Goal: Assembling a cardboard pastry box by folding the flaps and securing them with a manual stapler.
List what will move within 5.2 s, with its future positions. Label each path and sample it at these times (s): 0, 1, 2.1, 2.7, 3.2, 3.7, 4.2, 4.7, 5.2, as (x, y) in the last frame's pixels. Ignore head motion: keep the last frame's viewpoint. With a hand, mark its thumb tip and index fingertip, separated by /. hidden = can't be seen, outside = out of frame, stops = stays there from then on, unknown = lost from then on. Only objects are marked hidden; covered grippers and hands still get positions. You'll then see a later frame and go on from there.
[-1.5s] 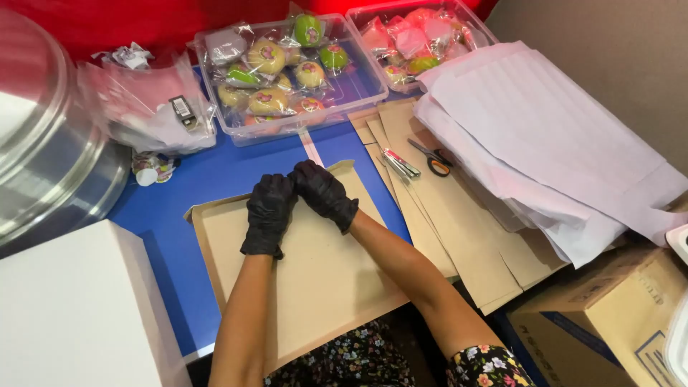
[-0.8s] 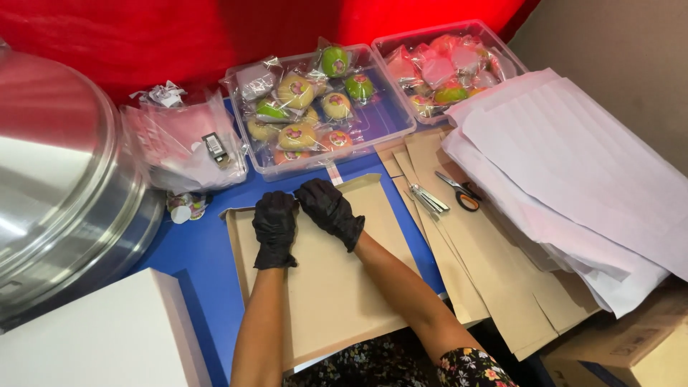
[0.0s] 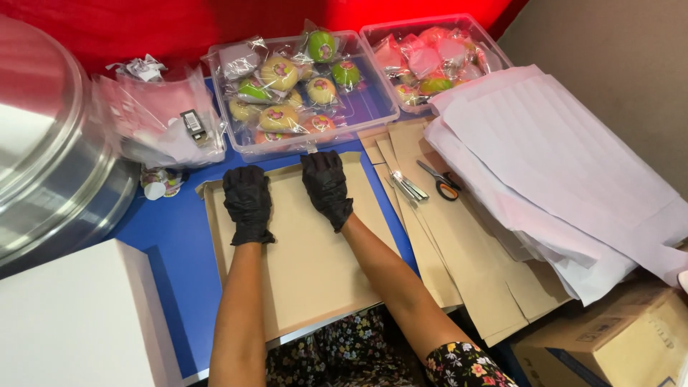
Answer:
brown cardboard box tray: (303, 245) (296, 241) (296, 251) (300, 249) (297, 256) (295, 260) (293, 256) (297, 255) (300, 267)
left hand: (267, 179)/(258, 175) (266, 184)/(263, 165) (283, 198)/(276, 187) (272, 192)/(259, 170) (291, 197)/(286, 176) (307, 201)/(314, 175) (300, 201)/(299, 182) (303, 201)/(307, 169) (332, 184)/(335, 159)
right hand: (305, 169)/(304, 158) (289, 178)/(283, 169) (303, 186)/(305, 170) (266, 207)/(265, 187) (315, 191)/(312, 175) (320, 176)/(316, 165) (323, 166)/(328, 163) (327, 170)/(332, 160) (341, 169)/(348, 169)

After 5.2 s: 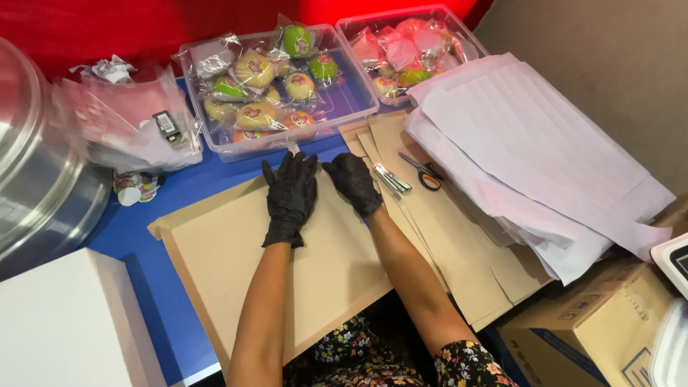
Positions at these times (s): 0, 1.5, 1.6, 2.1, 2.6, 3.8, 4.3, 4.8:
brown cardboard box tray: (286, 267) (313, 257) (308, 255) (309, 253) (306, 257) (314, 259) (317, 262) (321, 263)
left hand: (314, 181)/(315, 156) (245, 191)/(242, 185) (232, 187)/(233, 185) (244, 192)/(232, 183) (223, 188)/(219, 174) (230, 187)/(225, 187) (223, 185)/(223, 190) (230, 188)/(226, 186)
right hand: (322, 166)/(329, 165) (289, 182)/(288, 170) (303, 174)/(304, 167) (361, 162)/(363, 155) (348, 170)/(344, 162) (264, 209)/(270, 179) (232, 195)/(231, 196) (362, 162)/(359, 147)

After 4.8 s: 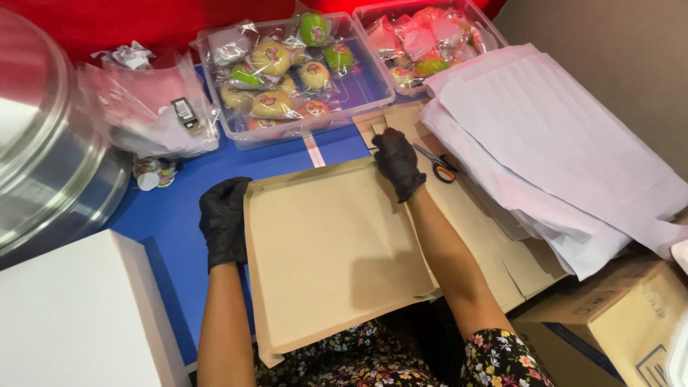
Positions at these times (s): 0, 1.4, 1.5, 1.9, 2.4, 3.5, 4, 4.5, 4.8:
small metal stapler: (411, 173) (411, 173) (411, 173) (395, 165) (260, 216) (270, 162) (251, 171) (247, 174) (241, 178)
left hand: (246, 177)/(242, 175) (239, 185)/(237, 185) (239, 184)/(236, 186) (239, 182)/(238, 182) (244, 183)/(242, 182) (248, 190)/(237, 187) (249, 190)/(220, 165) (246, 193)/(221, 164) (255, 194)/(237, 163)
right hand: (375, 154)/(373, 139) (303, 171)/(296, 150) (356, 153)/(348, 136) (397, 174)/(405, 163) (275, 225)/(264, 206) (266, 173)/(271, 151) (251, 181)/(247, 163) (250, 183)/(245, 168) (246, 186)/(241, 164)

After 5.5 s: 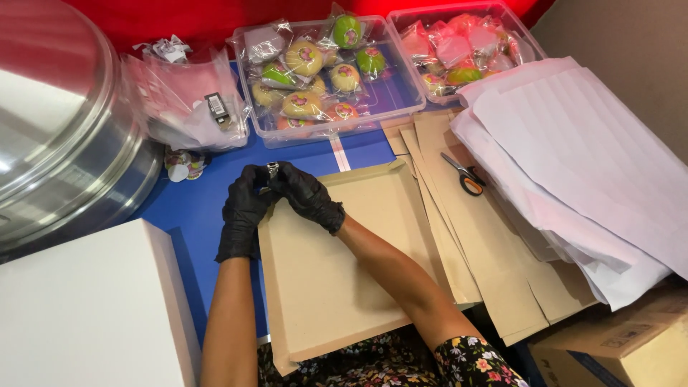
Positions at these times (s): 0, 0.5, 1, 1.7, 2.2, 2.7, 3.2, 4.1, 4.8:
brown cardboard box tray: (346, 262) (320, 261) (309, 264) (302, 273) (299, 275) (300, 274) (300, 274) (298, 280) (292, 281)
small metal stapler: (271, 173) (366, 125) (341, 148) (348, 152) (348, 150) (347, 152) (346, 151) (348, 154) (392, 145)
left hand: (278, 191)/(265, 174) (250, 195)/(256, 183) (321, 173)/(315, 159) (333, 169)/(328, 163) (336, 173)/(330, 159) (348, 170)/(334, 146) (352, 170)/(336, 152) (345, 175)/(333, 151) (326, 180)/(328, 167)
right hand: (274, 181)/(271, 160) (359, 137)/(367, 124) (346, 166)/(345, 146) (346, 158)/(343, 135) (345, 159)/(342, 144) (336, 163)/(335, 151) (342, 163)/(342, 147) (344, 166)/(344, 153) (390, 147)/(388, 135)

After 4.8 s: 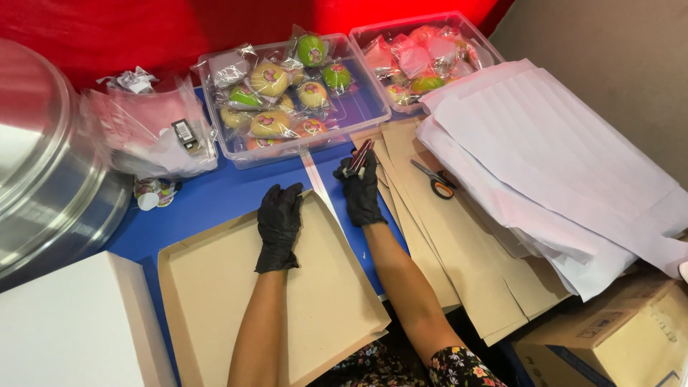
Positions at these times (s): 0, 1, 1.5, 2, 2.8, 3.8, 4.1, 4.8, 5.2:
small metal stapler: (359, 158) (358, 173) (352, 167) (329, 163) (325, 158) (307, 176) stops
left hand: (299, 197)/(299, 184) (299, 196)/(300, 185) (299, 197)/(301, 186) (298, 195)/(297, 184) (300, 197)/(296, 189) (304, 196)/(292, 174) (314, 193)/(302, 175) stops
right hand: (357, 159)/(356, 148) (380, 151)/(357, 171) (366, 148)/(345, 161) (318, 173)/(324, 156) (316, 168)/(318, 151) (299, 191)/(293, 181) (300, 189)/(297, 181) (304, 188)/(297, 179) (309, 186)/(308, 168)

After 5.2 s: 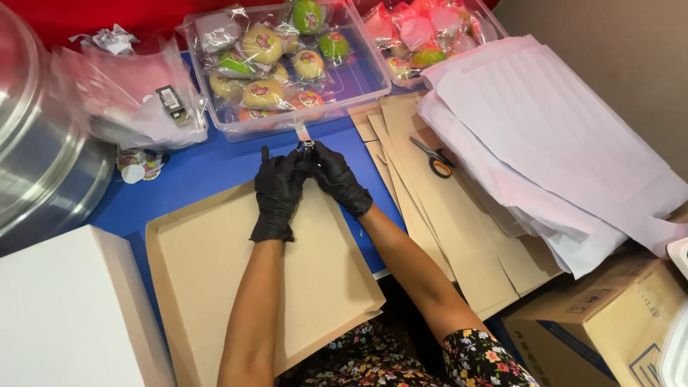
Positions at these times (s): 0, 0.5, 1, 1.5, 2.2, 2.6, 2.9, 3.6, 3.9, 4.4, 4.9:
small metal stapler: (306, 149) (306, 149) (313, 155) (343, 156) (340, 160) (344, 164) (341, 163) (340, 160) (335, 164) (391, 172) (351, 160)
left hand: (309, 167)/(299, 150) (303, 174)/(298, 154) (298, 175)/(297, 168) (297, 175)/(298, 168) (298, 178)/(300, 156) (298, 177)/(300, 156) (298, 178)/(300, 156) (300, 177)/(301, 160) (299, 176)/(299, 159) (297, 179)/(299, 159) (316, 205)/(314, 196)
right hand: (304, 162)/(303, 143) (299, 163)/(300, 154) (303, 164)/(301, 144) (350, 130)/(336, 142) (344, 132)/(334, 147) (348, 132)/(342, 152) (347, 139)/(337, 152) (347, 140)/(334, 150) (335, 177)/(331, 138) (361, 173)/(359, 157) (370, 142)/(353, 147)

